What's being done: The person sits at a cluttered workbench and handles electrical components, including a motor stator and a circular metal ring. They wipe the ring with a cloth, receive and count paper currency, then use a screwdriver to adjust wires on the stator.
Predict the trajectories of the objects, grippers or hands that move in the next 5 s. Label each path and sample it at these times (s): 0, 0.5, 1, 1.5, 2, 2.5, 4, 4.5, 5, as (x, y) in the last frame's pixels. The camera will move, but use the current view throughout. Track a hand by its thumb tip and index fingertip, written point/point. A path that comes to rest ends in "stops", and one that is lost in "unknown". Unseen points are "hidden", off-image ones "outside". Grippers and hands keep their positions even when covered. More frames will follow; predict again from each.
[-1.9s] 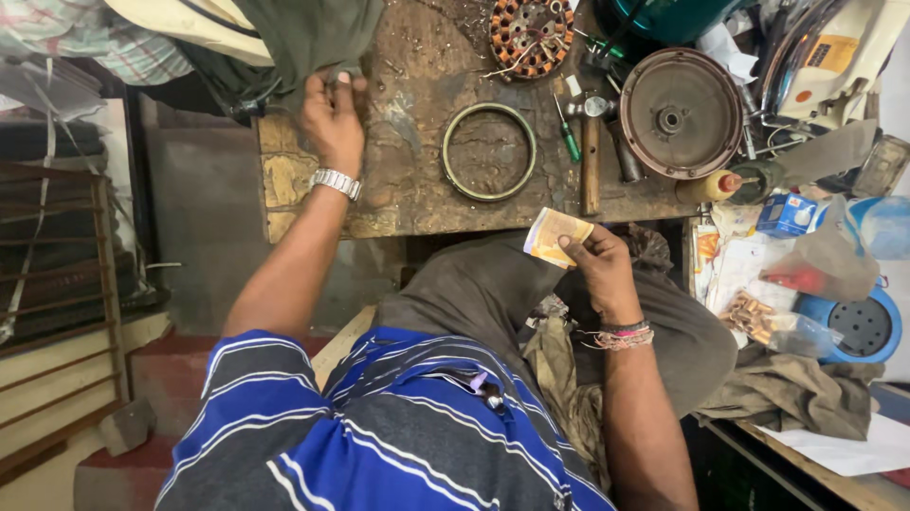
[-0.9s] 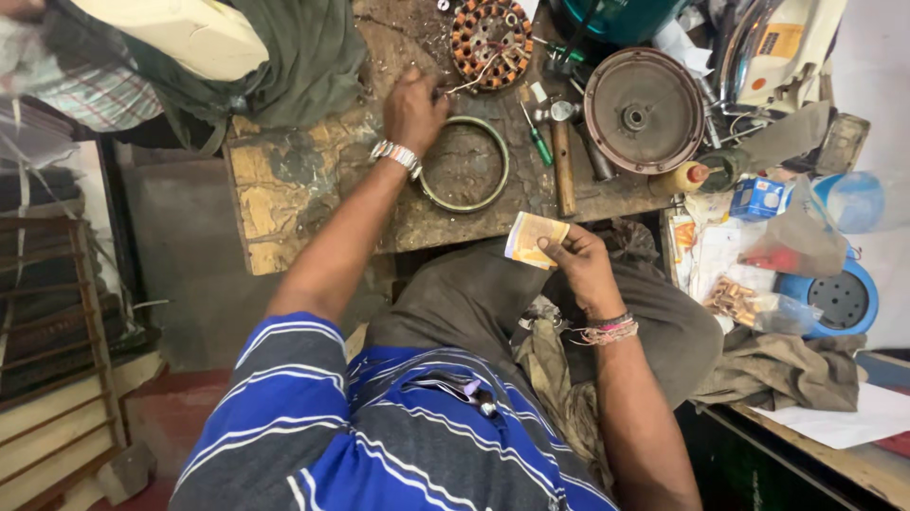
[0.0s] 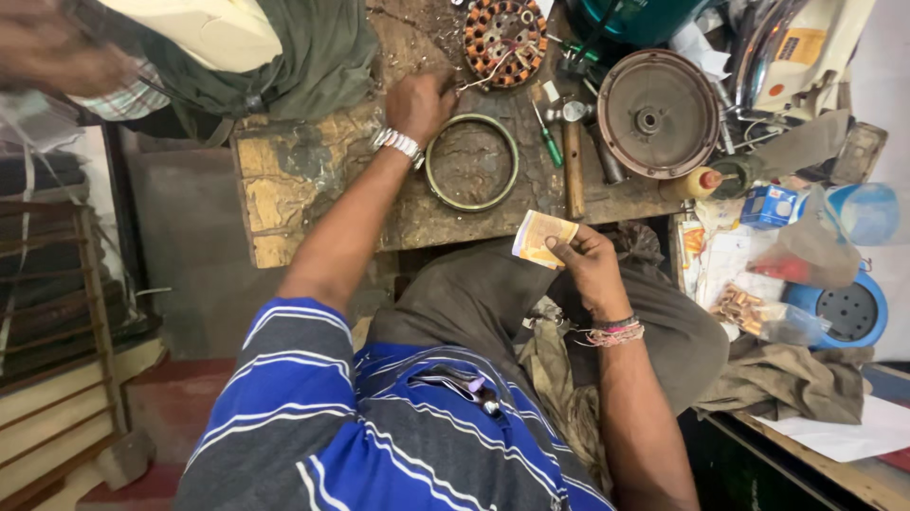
left hand: (451, 93)/(450, 79) (398, 98)/(394, 79) (339, 111)/(331, 112) (350, 120)/(342, 112) (372, 116)/(329, 73) (440, 116)/(442, 49) (433, 69)/(416, 59) outside (358, 33)/(360, 32)

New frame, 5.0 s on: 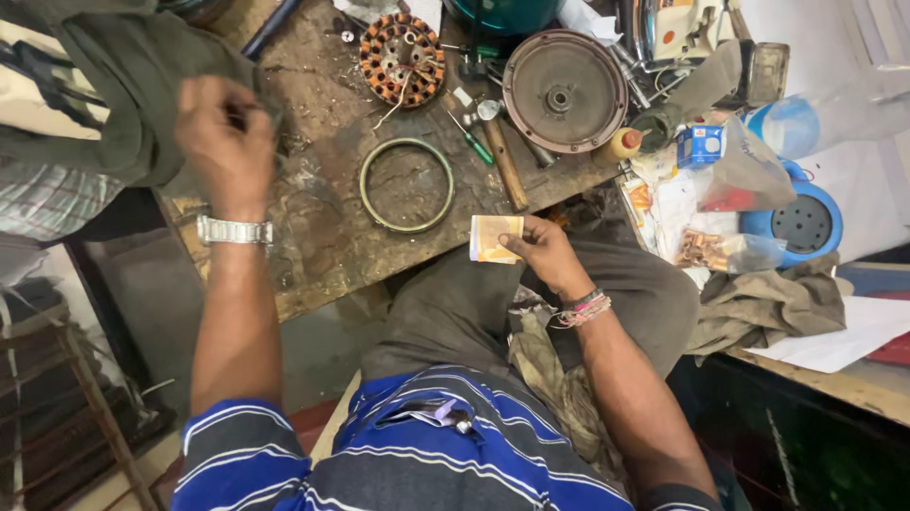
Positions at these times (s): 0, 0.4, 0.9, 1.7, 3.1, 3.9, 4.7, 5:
yellow folded banknote: (495, 238) (519, 214) (507, 219) (507, 219) (508, 223) (505, 228) stops
small white capacitor with wires: hidden hidden hidden hidden hidden (125, 105) (132, 104) (186, 87)
left hand: (242, 109)/(242, 109) (389, 127)/(380, 123) (486, 157)/(490, 157) (528, 136)/(521, 131) (216, 173)/(207, 166) (238, 97)/(242, 88) (149, 114)/(106, 64) (211, 98)/(164, 60)
right hand: (502, 237)/(498, 228) (527, 216)/(529, 197) (515, 223)/(511, 216) (514, 224)/(512, 219) (515, 228)/(512, 222) (511, 230)/(509, 225) stops

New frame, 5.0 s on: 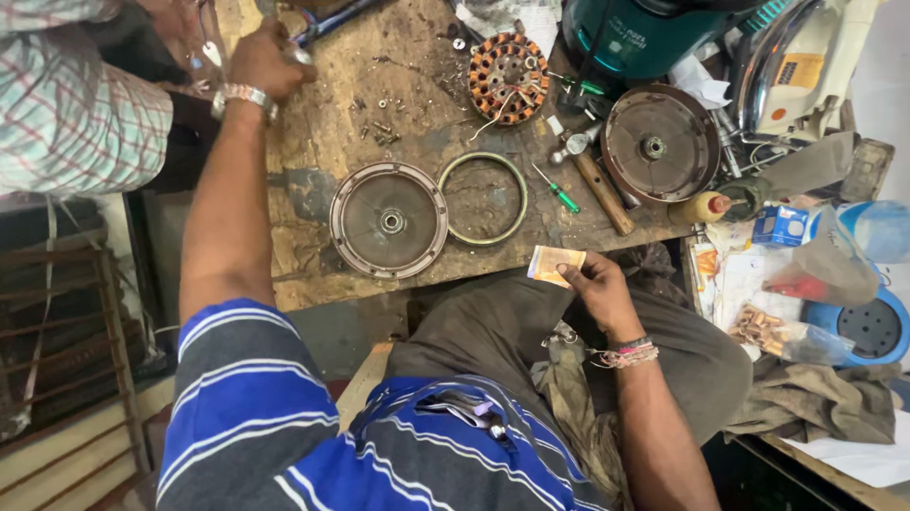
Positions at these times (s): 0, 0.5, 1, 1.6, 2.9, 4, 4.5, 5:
metal ring: (481, 197) (481, 197) (481, 197) (481, 197) (481, 197) (498, 127) (512, 137) (531, 188)
small white capacitor with wires: (299, 55) (381, 30) (387, 24) stops
left hand: (315, 71)/(284, 26) (356, 40)/outside (539, 260)/(527, 212) (438, 225)/(454, 221) (428, 208)/(462, 188) (488, 145)/(492, 119) (504, 158)/(503, 128) (527, 178)/(530, 155)
right hand: (561, 267)/(558, 262) (560, 269)/(557, 264) (549, 264)/(546, 256) (537, 280)/(540, 260) (538, 284)/(543, 271) (546, 280)/(549, 267) (563, 279)/(565, 266) (891, 140)/(897, 134)

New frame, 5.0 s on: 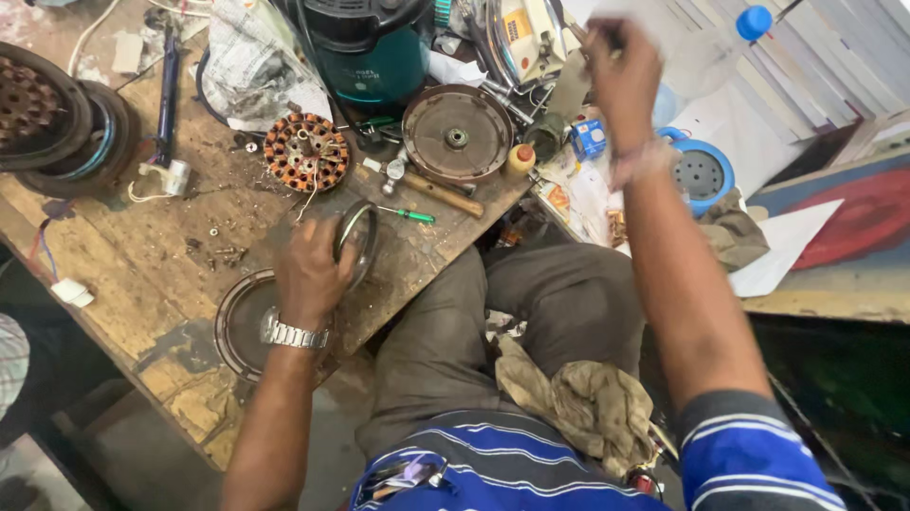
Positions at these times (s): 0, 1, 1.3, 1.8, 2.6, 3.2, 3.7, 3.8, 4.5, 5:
metal ring: (357, 243) (344, 222) (340, 251) (349, 282) (353, 285) (354, 276) (355, 275) (355, 277) (356, 278) (345, 283)
pale green banknote: hidden (188, 293) (188, 293) (220, 304) (304, 332) (332, 407) (368, 503) outside hidden hidden
reddish-brown sandpaper piece: hidden outside (413, 232) hidden hidden hidden hidden hidden hidden hidden
left hand: (348, 237)/(336, 218) (352, 240)/(336, 224) (356, 267)/(337, 250) (211, 282)/(183, 275) (288, 325)/(295, 300) outside/(401, 506) outside outside (397, 487)/(381, 484) outside/(374, 507)
right hand: (589, 39)/(591, 32) outside (439, 224)/(440, 208) (388, 277)/(355, 263) (400, 281)/(369, 265) (398, 275)/(369, 262) (399, 275)/(367, 263) (399, 275)/(367, 264) (397, 274)/(368, 263) (391, 274)/(361, 263)

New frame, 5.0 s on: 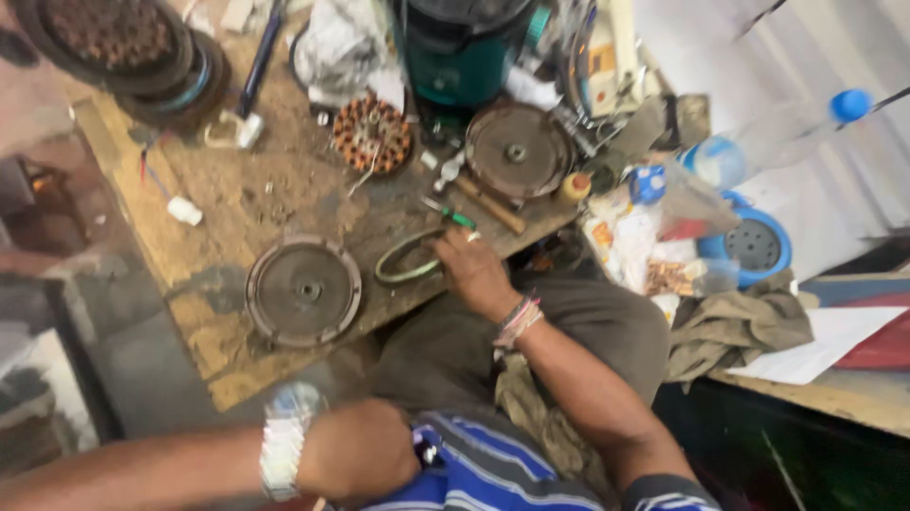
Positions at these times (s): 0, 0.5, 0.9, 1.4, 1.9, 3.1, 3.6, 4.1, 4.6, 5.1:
metal ring: (411, 257) (414, 222) (422, 215) (427, 223) (428, 232) hidden (439, 220) stops
reddish-brown sandpaper piece: hidden (446, 229) (446, 229) (441, 237) (436, 246) (452, 229) (440, 251) (433, 268) (449, 245) (476, 231)
left hand: (393, 479)/(385, 469) (411, 250)/(403, 212) (422, 199)/(417, 189) (442, 179)/(438, 173) (457, 184)/(451, 175) (460, 183)/(450, 176) (458, 178)/(441, 172) (456, 184)/(453, 174) stops
right hand: (450, 262)/(428, 243) (478, 219)/(483, 193) (458, 231)/(476, 217) (478, 232)/(478, 215) (446, 260)/(434, 239) (464, 259)/(465, 258) (438, 267)/(429, 250) (450, 265)/(439, 245) (463, 265)/(454, 255) (520, 235)/(526, 218)

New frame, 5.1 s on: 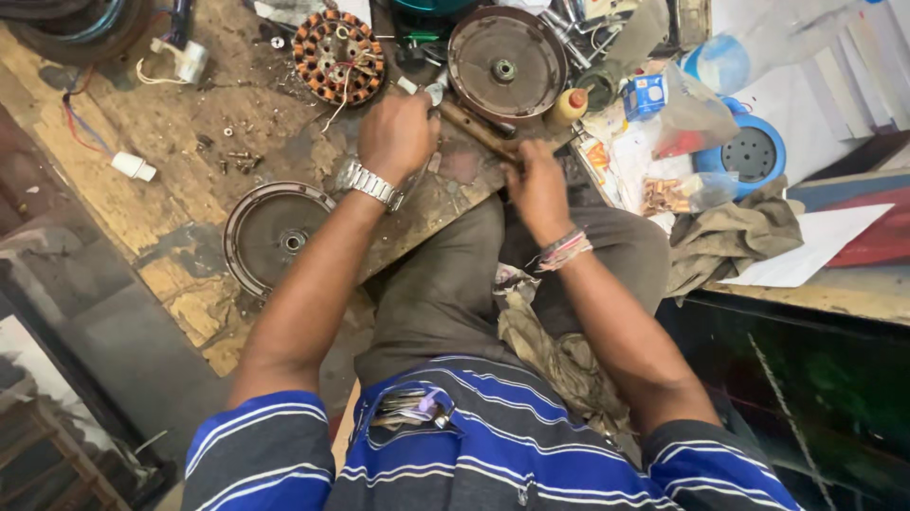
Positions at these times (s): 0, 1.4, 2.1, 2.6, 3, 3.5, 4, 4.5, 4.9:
metal ring: (421, 168) (420, 179) (417, 167) (416, 164) (411, 176) (406, 190) (404, 190) (406, 181) (403, 182)
small green screwdriver: (437, 152) (437, 152) (437, 152) (437, 152) (437, 152) (453, 137) (447, 156) (452, 139) (444, 148)
left hand: (436, 121)/(427, 113) (430, 130)/(424, 124) (423, 138)/(417, 133) (423, 138)/(418, 130) (426, 139)/(421, 119) (450, 149)/(441, 134) (443, 149)/(440, 138) (434, 136)/(431, 125) (437, 138)/(434, 128)

